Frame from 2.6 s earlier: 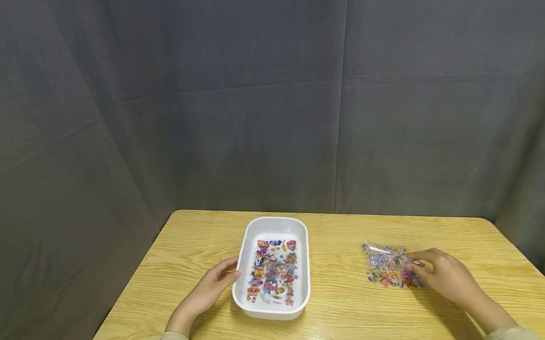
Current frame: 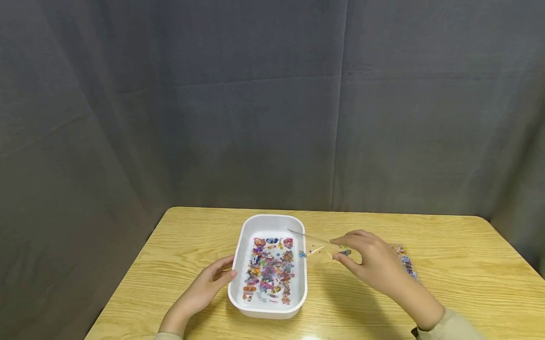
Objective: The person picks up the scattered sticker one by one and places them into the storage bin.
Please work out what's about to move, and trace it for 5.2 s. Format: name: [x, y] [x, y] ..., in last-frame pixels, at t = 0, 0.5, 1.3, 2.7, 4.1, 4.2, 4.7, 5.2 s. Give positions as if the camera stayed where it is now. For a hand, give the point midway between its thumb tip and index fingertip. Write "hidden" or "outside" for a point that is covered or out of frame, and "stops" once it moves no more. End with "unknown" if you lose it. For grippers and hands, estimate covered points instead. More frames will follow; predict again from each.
clear sticker sheet with small blue cartoon figures: [318, 246] [297, 253] [282, 264] [273, 272] stops
right hand: [330, 245] [311, 248] [297, 256] [283, 274] [307, 255] [311, 254] [329, 253] [347, 257]

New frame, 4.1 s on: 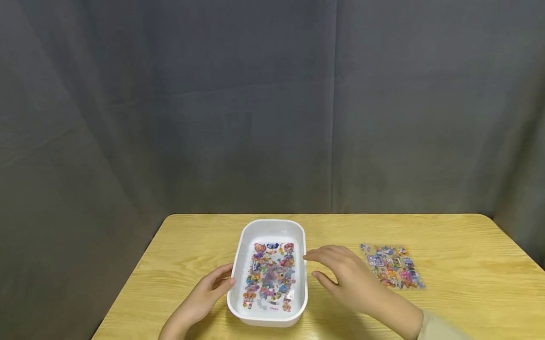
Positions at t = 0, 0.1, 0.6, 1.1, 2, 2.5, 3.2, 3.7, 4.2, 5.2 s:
right hand: [308, 260] [311, 258] [330, 258] [349, 261] [375, 261] [387, 262] [400, 265] [399, 268] [394, 266] [394, 268]

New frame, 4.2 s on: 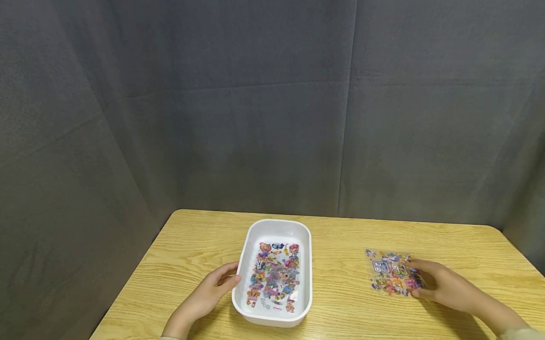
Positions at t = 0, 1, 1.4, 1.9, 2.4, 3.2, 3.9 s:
clear sticker sheet with colorful square designs: [396, 273] [396, 273] [396, 273] [396, 274] [398, 274] [392, 271] [376, 275]
right hand: [399, 273] [399, 274] [400, 274] [402, 275] [402, 274] [398, 270] [383, 273]

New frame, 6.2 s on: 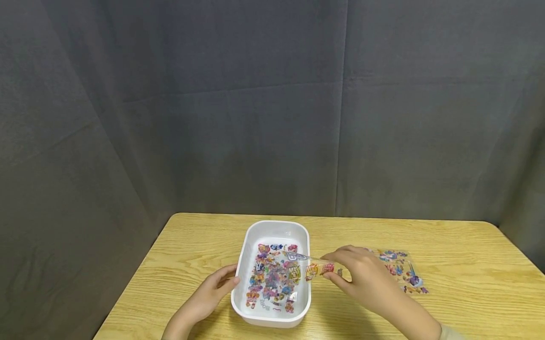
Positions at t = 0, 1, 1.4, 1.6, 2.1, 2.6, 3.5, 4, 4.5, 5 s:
clear sticker sheet with colorful square designs: [311, 265] [280, 279] [276, 283] [275, 284] [271, 287] [268, 288] [269, 291] [272, 284] [274, 275] [274, 275]
right hand: [321, 262] [293, 270] [290, 277] [289, 278] [283, 280] [282, 283] [283, 285] [284, 285] [285, 282] [292, 275]

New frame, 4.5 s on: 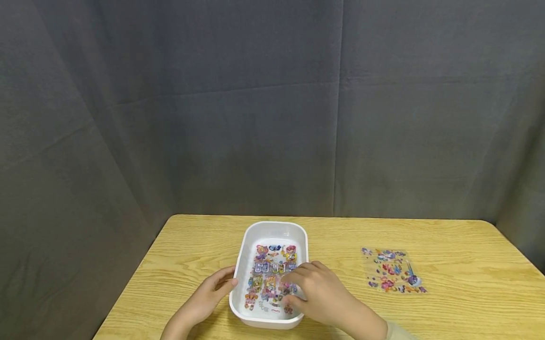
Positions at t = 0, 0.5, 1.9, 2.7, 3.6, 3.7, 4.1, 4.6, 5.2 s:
right hand: [284, 283] [291, 276] [335, 265] [373, 258] [388, 263] [390, 263] [394, 264] [393, 267] [393, 270]

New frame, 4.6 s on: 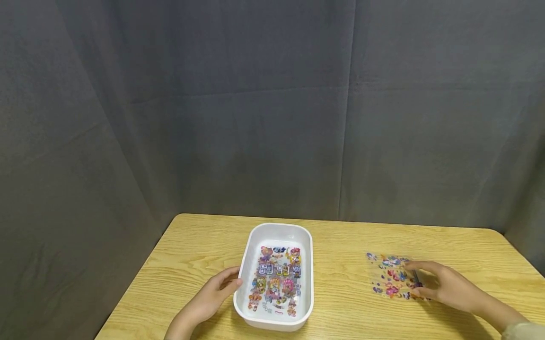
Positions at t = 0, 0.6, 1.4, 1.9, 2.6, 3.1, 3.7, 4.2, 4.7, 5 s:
clear sticker sheet with pink and blue cartoon characters: [399, 277] [399, 276] [399, 277] [399, 278] [399, 281] [399, 283] [400, 281] [401, 280] [394, 278] [387, 277]
right hand: [398, 272] [397, 276] [399, 277] [399, 279] [401, 283] [402, 285] [401, 280] [399, 274] [392, 273] [384, 272]

